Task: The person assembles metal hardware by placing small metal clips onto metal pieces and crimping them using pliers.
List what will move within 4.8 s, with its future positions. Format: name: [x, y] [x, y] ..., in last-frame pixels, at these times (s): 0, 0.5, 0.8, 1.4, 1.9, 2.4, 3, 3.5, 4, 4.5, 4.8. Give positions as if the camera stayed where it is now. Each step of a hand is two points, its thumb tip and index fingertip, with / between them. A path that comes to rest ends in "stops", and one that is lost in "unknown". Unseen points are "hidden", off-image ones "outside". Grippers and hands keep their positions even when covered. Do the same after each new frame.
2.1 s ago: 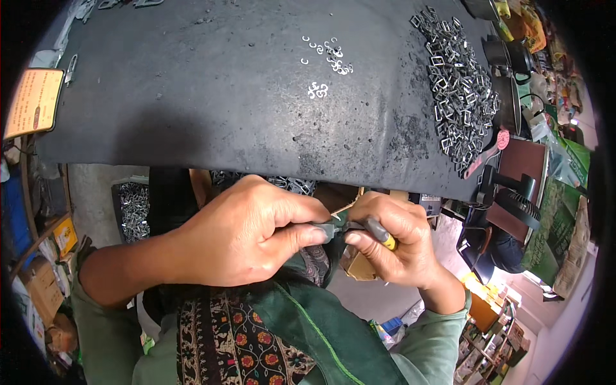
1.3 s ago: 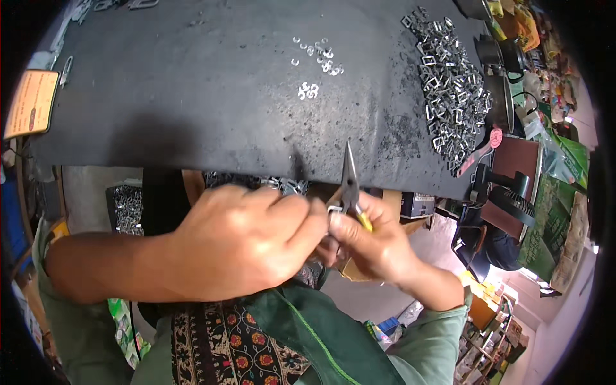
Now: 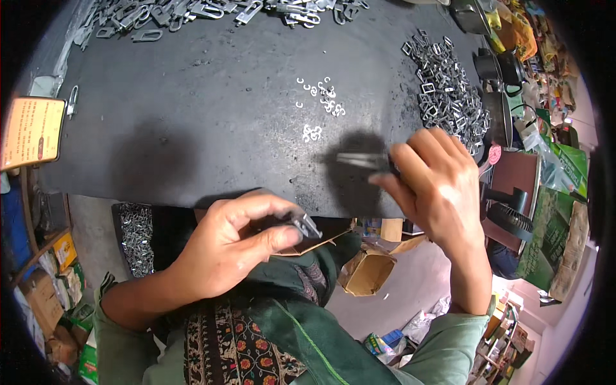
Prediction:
yellow-handled needle-nose pliers: [385, 163] [378, 116] [386, 147] [379, 148] [359, 228] [350, 242] [387, 223] [425, 117] [376, 224] [367, 230] [348, 223]
flat slotted metal piece: [292, 223] [294, 240] [300, 257] [298, 243] [299, 237] [282, 247] hidden hidden hidden hidden hidden
rectangular metal loop: [310, 227] [311, 242] [319, 258] [316, 244] [315, 238] [300, 251] hidden hidden hidden hidden hidden
flat slotted metal piece: hidden hidden hidden hidden hidden hidden hidden [152, 114] [304, 226] [308, 248] [304, 249]
rectangular metal loop: hidden hidden hidden hidden hidden hidden hidden hidden [347, 226] [335, 236] [323, 241]
left hand: [295, 234]/[305, 225] [301, 252]/[300, 238] [306, 264]/[309, 251] [303, 256]/[302, 238] [304, 246]/[310, 233] [290, 257]/[296, 243] [281, 22]/[287, 8] [142, 114]/[157, 93] [308, 236]/[316, 225] [313, 246]/[317, 244] [305, 250]/[310, 238]
right hand: [380, 179]/[408, 169] [376, 130]/[396, 122] [383, 163]/[402, 149] [370, 164]/[392, 154] [350, 245]/[370, 214] [337, 252]/[357, 221] [398, 236]/[406, 226] [435, 127]/[439, 127] [348, 226]/[357, 229] [334, 238]/[345, 238] [325, 239]/[321, 237]

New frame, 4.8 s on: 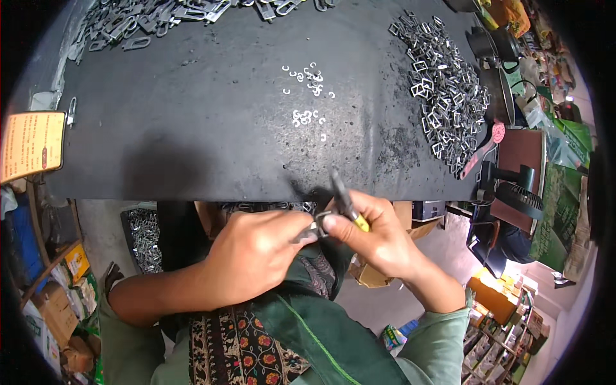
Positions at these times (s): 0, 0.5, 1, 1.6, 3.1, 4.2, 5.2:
yellow-handled needle-nose pliers: [347, 204] [368, 144] [360, 205] [366, 223] [376, 216] [372, 139] [359, 212]
flat slotted metal piece: [304, 234] [280, 231] [288, 221] [301, 225] hidden hidden hidden
rectangular metal loop: [323, 224] [301, 232] [306, 220] [320, 224] hidden hidden hidden
flat slotted metal piece: hidden hidden hidden hidden [321, 225] [283, 246] [287, 225]
rectangular metal loop: hidden hidden hidden hidden [344, 214] [302, 247] [305, 224]
left hand: [305, 235]/[310, 222] [287, 237]/[296, 227] [290, 227]/[299, 219] [309, 230]/[313, 221] [319, 228]/[328, 221] [289, 251]/[298, 243] [293, 231]/[300, 221]
right hand: [325, 222]/[321, 221] [364, 160]/[378, 138] [357, 229]/[376, 181] [359, 241]/[378, 214] [344, 217]/[355, 211] [362, 156]/[384, 146] [350, 229]/[364, 192]

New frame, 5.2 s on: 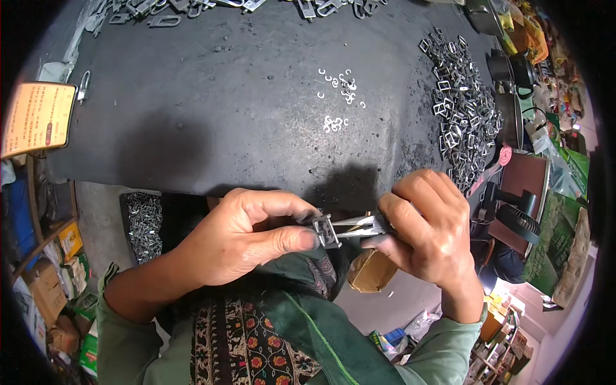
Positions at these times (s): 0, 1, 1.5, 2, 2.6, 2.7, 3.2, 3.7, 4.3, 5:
yellow-handled needle-nose pliers: [379, 224] [369, 246] [451, 176] [448, 84] [386, 209] [399, 205] [381, 224] [388, 131] [374, 188] [372, 232]
flat slotted metal piece: [310, 231] [304, 245] hidden hidden hidden hidden hidden hidden hidden hidden
rectangular metal loop: [327, 232] [327, 246] hidden hidden hidden hidden hidden hidden hidden hidden
flat slotted metal piece: hidden hidden hidden [239, 50] [307, 204] [320, 209] [327, 231] [300, 218] [299, 210] [309, 232]
rectangular metal loop: hidden hidden hidden hidden [351, 202] [365, 200] [347, 224] [321, 217] [317, 208] [328, 239]
left hand: [317, 238]/[322, 228] [318, 135]/[305, 79] [296, 5]/outside [224, 63]/[236, 37] [319, 203]/[323, 190] [321, 211]/[323, 201] [326, 233]/[327, 221] [299, 220]/[312, 210] [304, 218]/[310, 209] [307, 243]/[318, 231]
right hand: [369, 240]/[387, 206] [360, 257]/[380, 237] [439, 167]/[453, 173] [453, 96]/[457, 92] [354, 209]/[360, 204] [365, 210]/[372, 206] [352, 230]/[361, 226] [387, 152]/[405, 130] [372, 200]/[397, 179] [368, 240]/[388, 212]

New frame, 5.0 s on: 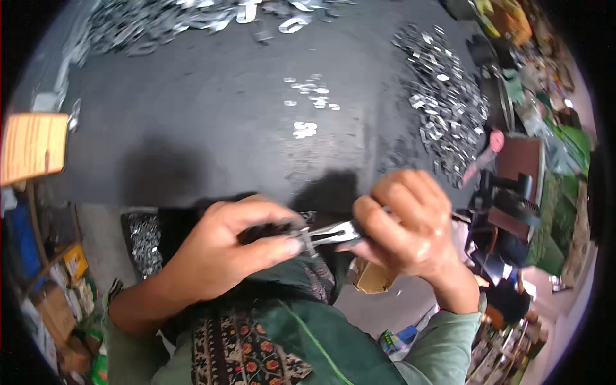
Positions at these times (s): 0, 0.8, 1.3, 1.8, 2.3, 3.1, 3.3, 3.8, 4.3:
yellow-handled needle-nose pliers: [353, 231] [438, 171] [366, 224] [373, 238] [382, 120] [371, 98] [363, 149] [352, 198] [330, 246]
flat slotted metal piece: hidden [266, 236] [310, 228] [313, 243] [290, 244] [284, 242] [287, 218] [284, 219] [271, 244]
rectangular metal loop: hidden hidden [336, 223] [336, 237] [310, 242] [301, 241] [305, 215] [301, 216] [287, 245]
left hand: [287, 246]/[299, 234] [264, 239]/[274, 221] [305, 226]/[314, 224] [311, 242]/[319, 237] [289, 249]/[303, 234] [286, 251]/[290, 235] [283, 224]/[292, 212] [288, 223]/[302, 213] [244, 69]/[259, 46]
right hand: [350, 239]/[367, 210] [434, 173]/[444, 179] [336, 230]/[346, 224] [337, 242]/[348, 236] [378, 140]/[398, 123] [373, 111]/[383, 93] [364, 161]/[382, 130] [351, 216]/[364, 179] [326, 259]/[340, 240]

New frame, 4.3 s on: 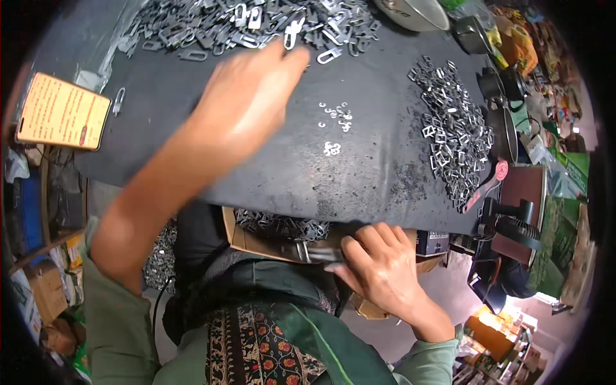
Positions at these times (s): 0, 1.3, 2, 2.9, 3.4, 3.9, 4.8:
yellow-handled needle-nose pliers: [342, 255] [366, 205] [351, 236] [364, 155] [361, 217] [360, 224] [437, 139]
flat slotted metal piece: hidden [309, 228] [313, 249] [295, 227] [305, 225] [306, 230] hidden
rectangular metal loop: hidden [341, 215] [331, 246] [311, 226] [321, 223] [320, 229] hidden
left hand: [282, 92]/[297, 74] [307, 229]/[309, 229] [304, 259]/[317, 243] [299, 234]/[300, 222] [311, 226]/[314, 222] [318, 237]/[319, 229] [283, 252]/[296, 219]
right hand: [337, 267]/[351, 250] [340, 215]/[351, 217] [327, 250]/[328, 245] [364, 170]/[382, 160] [353, 231]/[370, 205] [355, 238]/[370, 209] [438, 150]/[442, 140]

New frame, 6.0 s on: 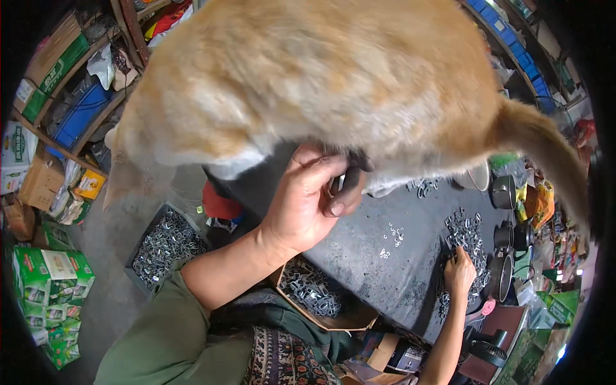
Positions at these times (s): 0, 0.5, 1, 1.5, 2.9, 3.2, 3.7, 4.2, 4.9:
yellow-handled needle-nose pliers: [452, 254] [453, 253] [454, 254] [458, 259] [423, 271] [425, 271] [423, 268] [393, 296] [412, 307]
flat slotted metal piece: [339, 183] [324, 206] [341, 328] [351, 339] hidden hidden hidden [364, 292] [372, 304]
rectangular metal loop: hidden hidden hidden hidden hidden hidden hidden [375, 291] [391, 305]
left hand: [340, 159]/[362, 164] [322, 185]/[340, 173] [338, 336]/[356, 323] [349, 341]/[353, 342] [319, 318]/[325, 308] [318, 314]/[327, 305] [322, 302]/[331, 295] [365, 291]/[367, 292] [372, 304]/[375, 310]
right hand: [453, 260]/[458, 256] [454, 261]/[457, 257] [456, 257]/[460, 250] [456, 259]/[462, 262] [426, 275]/[432, 275] [428, 272]/[438, 265] [426, 274]/[429, 274] [375, 292]/[378, 296] [390, 302]/[389, 305]

